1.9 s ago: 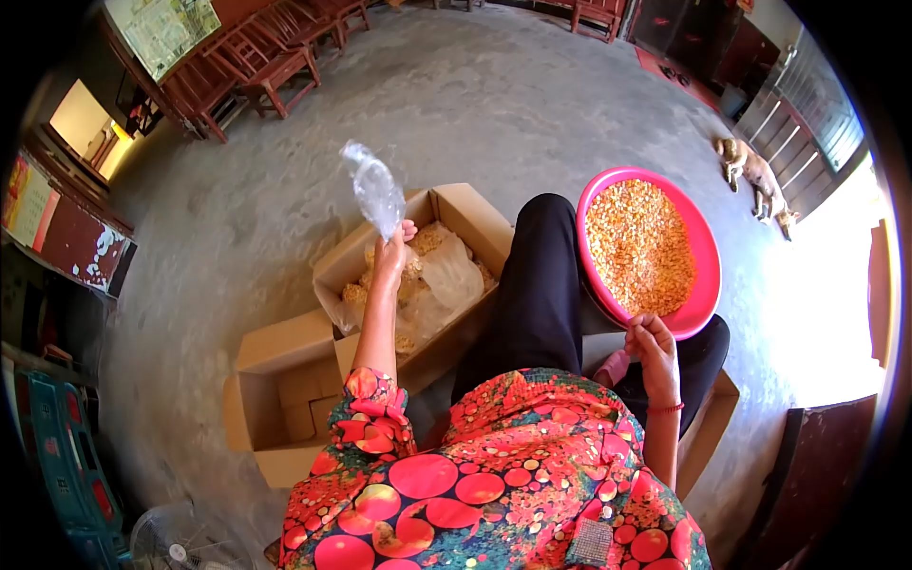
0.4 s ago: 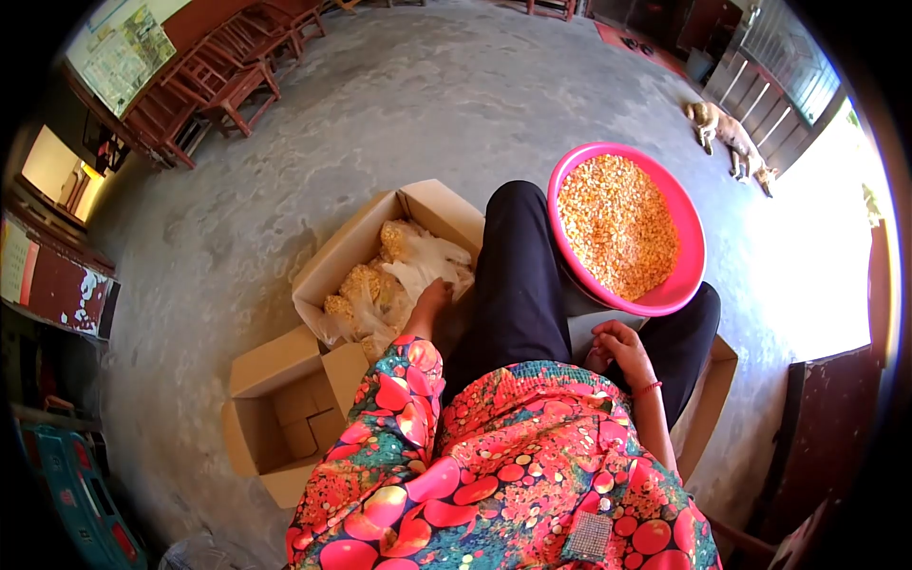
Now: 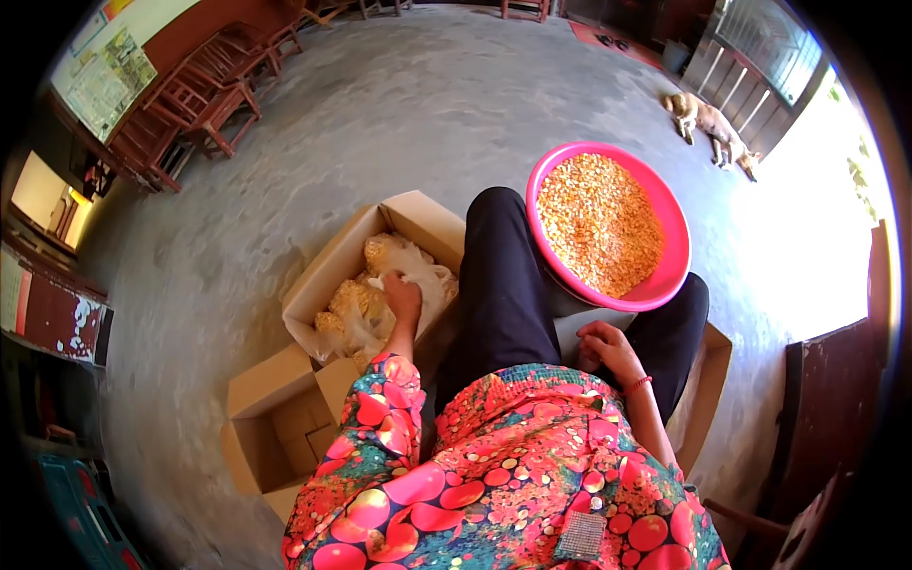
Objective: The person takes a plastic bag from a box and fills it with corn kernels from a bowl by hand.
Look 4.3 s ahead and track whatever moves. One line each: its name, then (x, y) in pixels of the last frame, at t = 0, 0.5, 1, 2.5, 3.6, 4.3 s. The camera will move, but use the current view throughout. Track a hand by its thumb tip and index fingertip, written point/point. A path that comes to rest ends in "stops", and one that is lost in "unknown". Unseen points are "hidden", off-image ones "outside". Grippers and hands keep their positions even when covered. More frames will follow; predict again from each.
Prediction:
left hand: (406, 282)/(402, 274) (429, 302)/(431, 297) (425, 231)/(423, 212) (611, 292)/(618, 290) stops
right hand: (588, 339)/(582, 337) (591, 343)/(585, 340) (593, 342)/(586, 339) (698, 368)/(698, 362) (609, 414)/(612, 417) (619, 411)/(626, 404)

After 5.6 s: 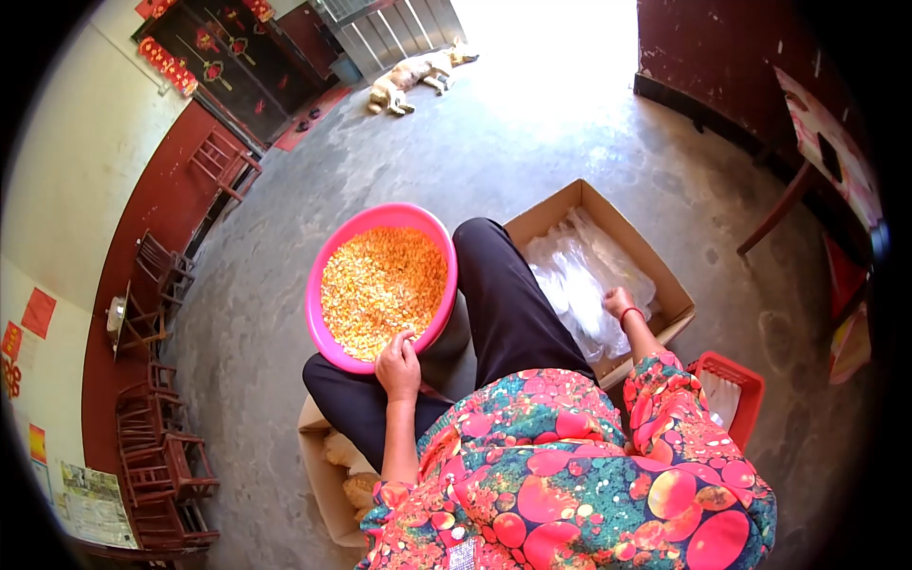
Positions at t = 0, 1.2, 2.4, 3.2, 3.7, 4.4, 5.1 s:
clear plastic bag: (584, 292) (365, 264) (380, 314) (373, 317) (377, 318) (380, 339) (365, 333)
left hand: (405, 340)/(410, 334) (348, 326)/(356, 314) (359, 315)/(338, 323) (345, 333)/(338, 329) (353, 343)/(344, 333) (336, 356)/(340, 344) (319, 335)/(330, 331)
right hand: (608, 303)/(605, 299) (396, 318)/(392, 320) (413, 327)/(415, 335) (390, 327)/(386, 289) (382, 313)/(386, 312) (383, 299)/(381, 301) (412, 316)/(386, 289)

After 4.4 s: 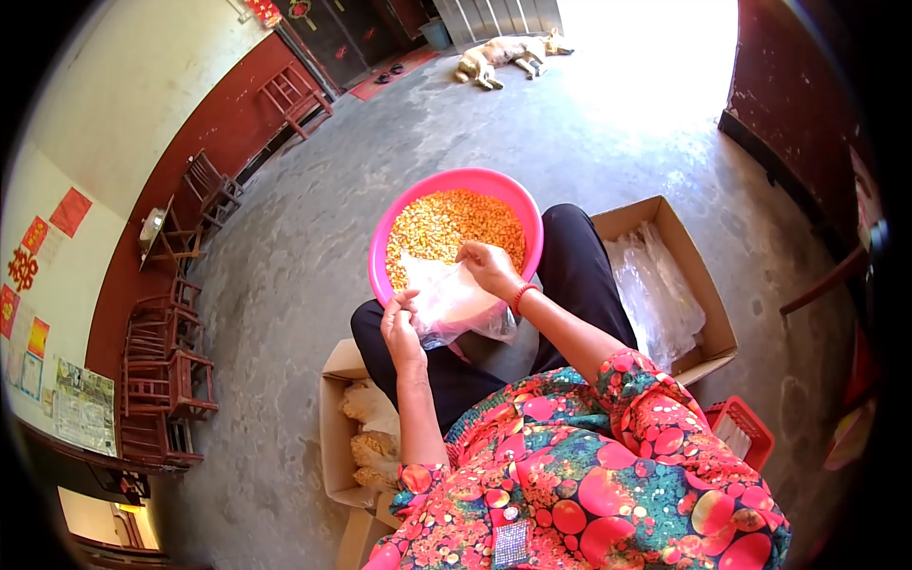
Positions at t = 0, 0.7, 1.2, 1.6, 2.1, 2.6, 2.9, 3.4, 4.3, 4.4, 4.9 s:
clear plastic bag: (453, 299) (439, 289) (449, 278) (454, 284) (436, 254) (459, 247) (463, 248) (455, 242) (449, 252) (447, 254) (462, 257)
left hand: (403, 305)/(411, 295) (390, 280)/(402, 279) (388, 296)/(398, 288) (384, 294)/(398, 284) (380, 285)/(392, 285) (410, 272)/(414, 268) (413, 276)/(420, 266) (414, 278)/(411, 269) (447, 283)/(421, 265) (447, 282)/(420, 263) (438, 289)/(429, 265)
right hand: (465, 259)/(462, 261) (491, 283)/(472, 250) (507, 257)/(498, 260) (506, 236)/(494, 241) (508, 200)/(502, 199) (462, 307)/(448, 286) (477, 306)/(474, 295) (479, 248)/(476, 255) (437, 240)/(437, 241) (448, 240)/(445, 245) (466, 297)/(465, 300)

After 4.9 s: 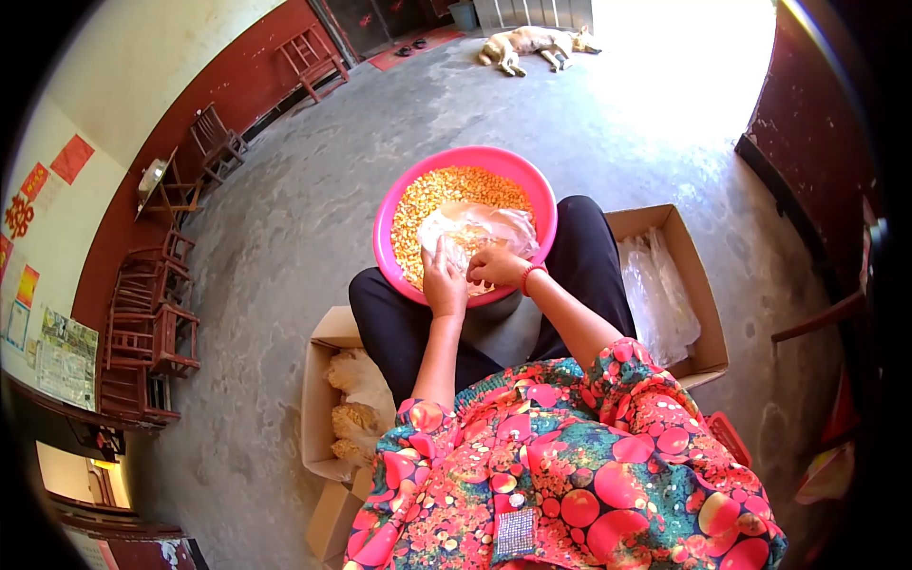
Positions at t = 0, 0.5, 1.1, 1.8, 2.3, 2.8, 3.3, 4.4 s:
left hand: (446, 264)/(440, 238) (442, 263)/(425, 241) (455, 261)/(427, 228) (451, 262)/(426, 233) (463, 263)/(434, 236) (442, 254)/(417, 235) (453, 260)/(440, 236) (455, 264)/(442, 242)
right hand: (472, 275)/(471, 279) (480, 285)/(483, 287) (482, 284)/(483, 276) (473, 254)/(469, 261) (479, 235)/(471, 231) (479, 290)/(477, 286) (479, 294)/(479, 287) (484, 231)/(477, 231)

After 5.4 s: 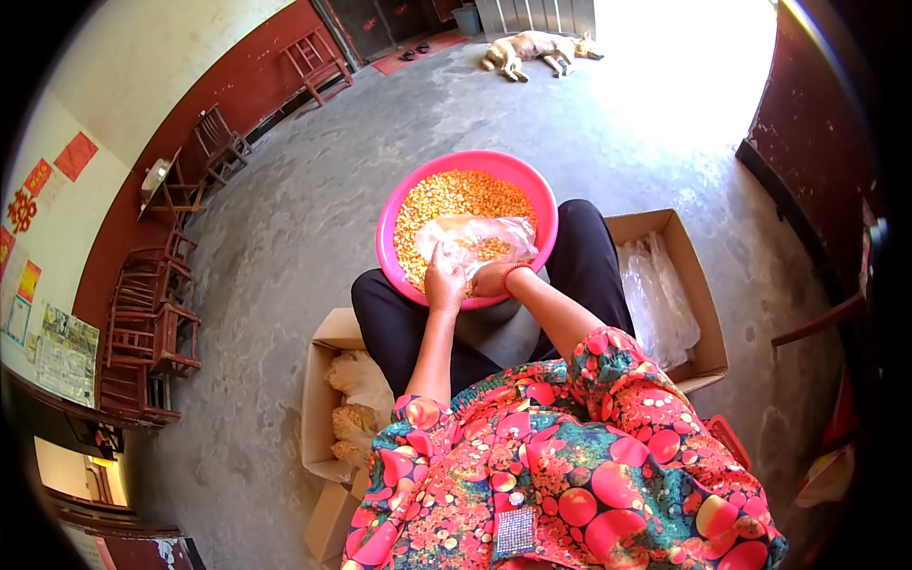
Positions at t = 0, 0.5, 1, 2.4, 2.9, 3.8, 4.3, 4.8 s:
right hand: (479, 295)/(481, 289) (472, 286)/(471, 282) (483, 236)/(481, 243) (481, 289)/(483, 285) (475, 292)/(475, 290) (474, 251)/(476, 263) (474, 291)/(469, 288) (471, 297)/(472, 294)

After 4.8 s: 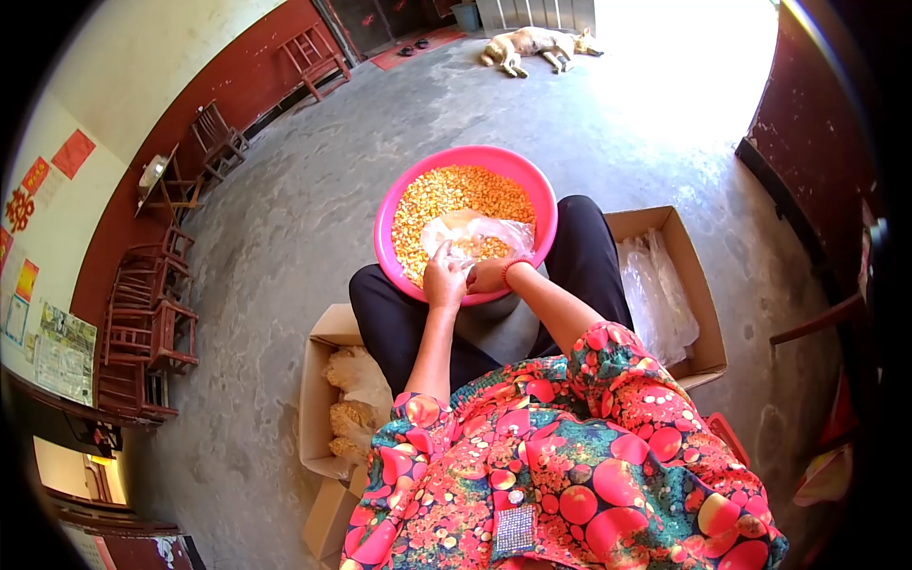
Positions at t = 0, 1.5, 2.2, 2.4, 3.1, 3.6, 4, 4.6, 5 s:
clear plastic bag: (476, 239) (468, 241) (448, 262) (456, 267) (462, 269) (463, 269) (464, 271) (468, 279) (480, 290)
left hand: (451, 262)/(449, 240) (433, 246)/(434, 240) (426, 259)/(434, 247) (426, 264)/(434, 248) (444, 268)/(444, 260) (443, 271)/(445, 262) (443, 271)/(446, 265) (447, 279)/(449, 274) (450, 285)/(453, 280)
right hand: (470, 293)/(471, 290) (472, 272)/(463, 268) (477, 277)/(475, 271) (483, 268)/(483, 270) (489, 261)/(493, 263) (495, 266)/(497, 265) (494, 267)/(497, 267) (498, 275)/(501, 274) (509, 274)/(513, 276)

